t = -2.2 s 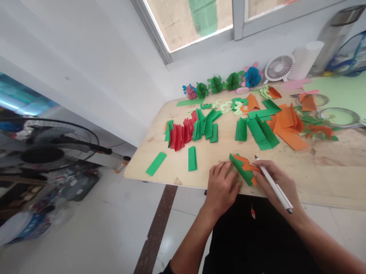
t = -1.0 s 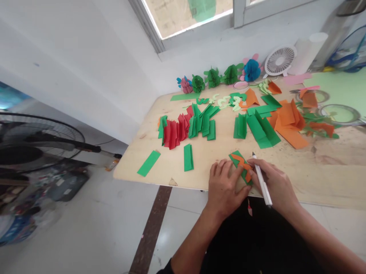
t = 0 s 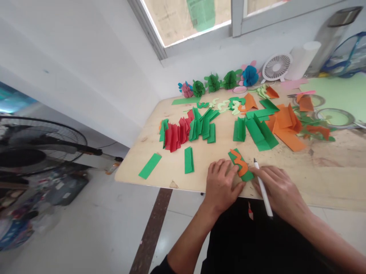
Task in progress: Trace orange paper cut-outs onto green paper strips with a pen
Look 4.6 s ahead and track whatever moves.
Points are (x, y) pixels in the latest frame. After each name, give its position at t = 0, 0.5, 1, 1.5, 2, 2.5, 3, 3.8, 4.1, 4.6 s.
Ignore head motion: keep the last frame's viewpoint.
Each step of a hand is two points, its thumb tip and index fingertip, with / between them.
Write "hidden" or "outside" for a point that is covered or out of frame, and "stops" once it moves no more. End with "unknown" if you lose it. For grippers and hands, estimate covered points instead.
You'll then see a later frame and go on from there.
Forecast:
white pen: (263, 189) (255, 175) (248, 173) (248, 166) (245, 144) (255, 131) (258, 137) (256, 143) (254, 145) (250, 147)
orange wavy paper cut-out: (241, 165) (238, 156) (234, 154) (234, 150) (236, 139) (240, 131) (241, 131) (241, 145) (238, 143) (238, 143)
green paper strip: (241, 166) (238, 158) (234, 157) (235, 158) (235, 140) (239, 132) (241, 133) (243, 144) (240, 142) (239, 143)
short folded green paper stack: (240, 129) (240, 129) (240, 129) (240, 129) (238, 120) (238, 114) stops
long folded green paper: (262, 132) (262, 132) (262, 132) (262, 132) (265, 127) (267, 116) (263, 119) stops
left hand: (244, 182)/(239, 168) (239, 172)/(235, 160) (214, 164)/(215, 154) (238, 176)/(235, 158) (235, 154)/(237, 146) (237, 140)/(240, 136) (239, 140)/(241, 134) (239, 142)/(240, 135) (236, 144)/(237, 145) (236, 147)/(237, 145)
right hand: (257, 181)/(248, 169) (248, 167)/(240, 160) (240, 167)/(234, 163) (241, 160)/(232, 153) (239, 142)/(233, 135) (246, 131)/(242, 126) (248, 133)/(244, 126) (247, 139)/(242, 133) (246, 141)/(240, 135) (244, 144)/(235, 137)

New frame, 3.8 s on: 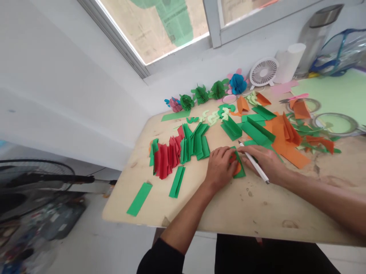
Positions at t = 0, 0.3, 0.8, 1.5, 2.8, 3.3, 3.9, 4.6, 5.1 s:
white pen: (254, 163) (252, 165) (248, 168) stops
left hand: (235, 161)/(235, 153) (232, 165)/(233, 164) (232, 169)/(234, 165) (237, 171)/(235, 160) (236, 173)/(232, 162) stops
right hand: (244, 159)/(237, 152) (242, 161)/(235, 154) (241, 164)/(230, 157) (240, 163)/(231, 157) (239, 161)/(230, 154) (239, 162)/(230, 155) (240, 163)/(230, 156) stops

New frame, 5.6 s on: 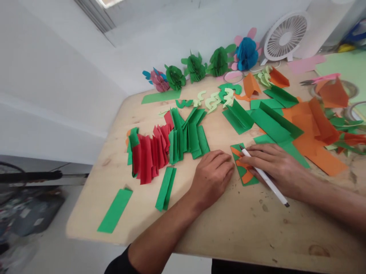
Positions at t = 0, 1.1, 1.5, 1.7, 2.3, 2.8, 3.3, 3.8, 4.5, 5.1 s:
left hand: (234, 168)/(237, 168) (236, 170)/(238, 170) (241, 173)/(239, 170) (256, 189)/(242, 176) (249, 184)/(239, 179) (249, 184)/(239, 179) (249, 184)/(239, 179) (248, 184)/(239, 180) (237, 171)/(238, 169) (236, 171)/(237, 168)

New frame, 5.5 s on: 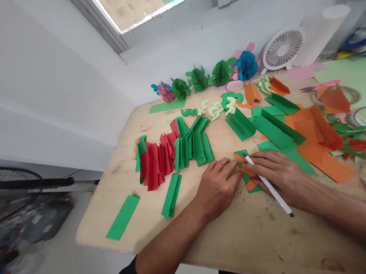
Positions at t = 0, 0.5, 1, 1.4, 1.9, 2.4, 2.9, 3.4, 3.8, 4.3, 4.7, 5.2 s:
white pen: (269, 185) (269, 186) (268, 185) (269, 186) (268, 186) (268, 185) (268, 185) (268, 185) (269, 185) (268, 183) (267, 183) (285, 173)
left hand: (239, 177)/(241, 175) (238, 178)/(240, 177) (244, 181)/(242, 177) (244, 182)/(242, 176) (243, 184)/(242, 176) (243, 183)/(243, 175) (243, 184)/(243, 173) (243, 184)/(243, 174) (244, 184)/(243, 174) (244, 182)/(243, 174) (248, 185)/(244, 172) (247, 185)/(244, 175)
right hand: (255, 177)/(243, 169) (255, 178)/(243, 170) (255, 178)/(243, 170) (255, 178)/(243, 170) (255, 178)/(243, 171) (255, 178)/(243, 171) (256, 178)/(243, 170) (255, 178)/(243, 169) (255, 178)/(243, 170) (254, 179)/(245, 170) (254, 179)/(244, 169) (260, 165)/(248, 154)

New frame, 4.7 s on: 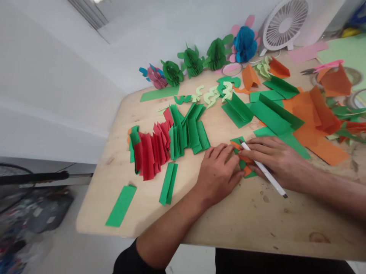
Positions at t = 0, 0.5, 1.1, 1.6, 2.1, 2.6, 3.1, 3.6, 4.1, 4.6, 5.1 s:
white pen: (263, 168) (281, 158) (270, 141) (266, 140) (263, 142) (263, 143) (265, 146) (267, 146) (273, 145) (274, 141) (274, 140)
right hand: (250, 165)/(240, 156) (257, 151)/(244, 141) (240, 139)/(238, 139) (238, 139)/(238, 142) (237, 141)/(236, 142) (238, 142)/(237, 143) (240, 144)/(240, 144) (244, 145)/(244, 146) (246, 145)/(248, 147) (247, 145)/(251, 149) (248, 144)/(253, 150)

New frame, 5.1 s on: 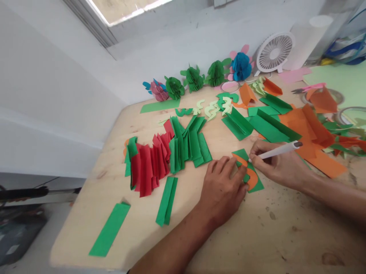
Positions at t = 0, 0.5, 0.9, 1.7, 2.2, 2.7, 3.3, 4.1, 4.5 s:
white pen: (276, 152) (287, 155) (289, 154) (286, 159) (286, 158) (286, 158) (285, 159) (297, 161) (291, 162)
right hand: (251, 156)/(256, 163) (253, 159)/(251, 160) (254, 159)/(257, 163) (254, 164)/(256, 168) (255, 164)/(257, 166) (256, 162)/(256, 165) (254, 160)/(255, 162) (260, 164)/(261, 168) (256, 165)/(257, 167)

